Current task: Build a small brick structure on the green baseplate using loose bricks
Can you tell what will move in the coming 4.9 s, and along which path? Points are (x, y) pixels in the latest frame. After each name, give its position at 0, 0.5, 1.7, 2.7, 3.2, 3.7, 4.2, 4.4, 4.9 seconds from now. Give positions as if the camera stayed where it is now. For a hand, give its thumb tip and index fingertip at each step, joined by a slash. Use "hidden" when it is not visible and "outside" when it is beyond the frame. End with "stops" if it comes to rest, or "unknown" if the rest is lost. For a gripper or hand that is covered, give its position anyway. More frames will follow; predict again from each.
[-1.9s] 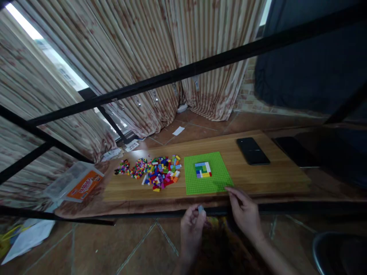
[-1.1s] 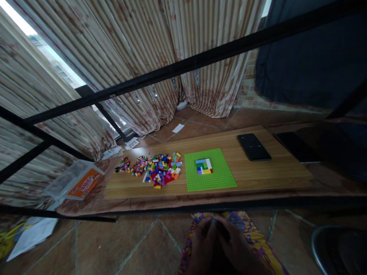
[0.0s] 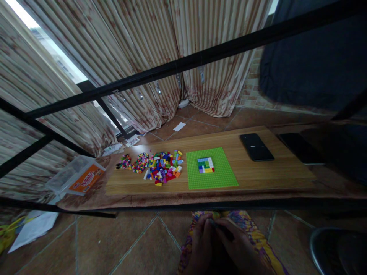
gray brick: hidden (214, 184) (201, 169) stops
left hand: (209, 224)/(209, 217) (209, 216)/(210, 211) (198, 180)/(199, 167) stops
right hand: (218, 230)/(213, 226) (218, 190)/(216, 186) (206, 174)/(202, 167) stops

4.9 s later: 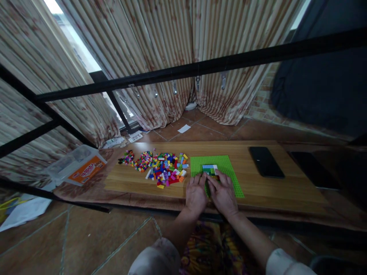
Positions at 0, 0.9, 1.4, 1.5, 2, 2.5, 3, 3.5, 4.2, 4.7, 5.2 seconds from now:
orange square brick: (181, 180) (181, 180) (181, 180) (181, 180) (182, 179) (199, 181) (211, 190) (218, 181) (210, 176) stops
left hand: (202, 186)/(205, 174) (205, 190)/(208, 175) (202, 188)/(206, 176) (194, 186)/(196, 174) (182, 181)/(183, 178) (199, 185)/(202, 183) (208, 192)/(214, 187) (195, 185)/(200, 179) (198, 186)/(202, 182) stops
right hand: (210, 182)/(206, 175) (217, 193)/(217, 179) (217, 192)/(217, 179) (217, 193)/(217, 179) (218, 193)/(218, 179) (218, 191)/(216, 179) (215, 196)/(210, 188) (219, 185)/(217, 178) (211, 180)/(211, 174) stops

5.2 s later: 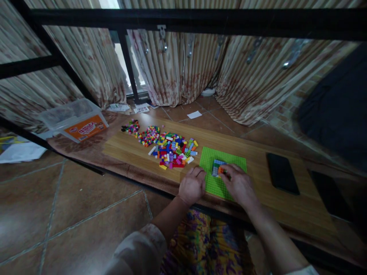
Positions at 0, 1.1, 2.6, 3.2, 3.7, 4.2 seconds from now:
right hand: (221, 173)/(219, 170) (220, 174)/(215, 169) (216, 180)/(219, 170) (216, 181)/(219, 169) (246, 182)/(245, 175) (247, 181)/(245, 175)

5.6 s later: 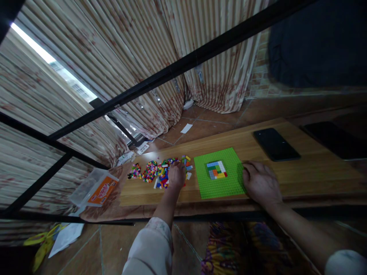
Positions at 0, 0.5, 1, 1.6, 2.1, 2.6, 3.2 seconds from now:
small green brick: hidden (208, 172) (216, 169) stops
left hand: (183, 168)/(187, 168) (207, 175)/(210, 172) (217, 173)/(220, 171) (216, 171)/(220, 171) (215, 172)/(219, 170) (215, 171)/(218, 169) (194, 193)/(196, 189)

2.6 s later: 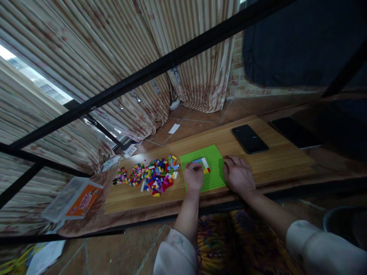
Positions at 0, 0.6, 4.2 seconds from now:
left hand: (200, 169)/(202, 166) (181, 191)/(183, 187) (157, 192)/(155, 185)

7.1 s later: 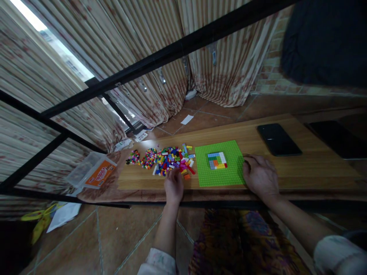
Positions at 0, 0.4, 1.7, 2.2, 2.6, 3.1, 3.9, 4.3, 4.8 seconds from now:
long light blue brick: hidden hidden hidden hidden (171, 166) (209, 202) (219, 228) (214, 212) (188, 181)
small white brick: hidden hidden hidden hidden hidden (208, 206) (217, 248) (169, 187) hidden
left hand: (178, 174)/(180, 170) (177, 173)/(178, 170) (173, 170)/(174, 164) (172, 167)/(173, 167) (172, 166)/(172, 165) (206, 197)/(208, 200) (214, 237)/(220, 239) (172, 188)/(173, 184) (173, 177)/(174, 169)
right hand: (245, 164)/(244, 160) (246, 164)/(244, 159) (246, 164)/(244, 159) (246, 164)/(243, 159) (245, 164)/(244, 159) (243, 176)/(239, 166) (227, 228)/(218, 217) (215, 214)/(212, 208) (190, 181)/(186, 179)

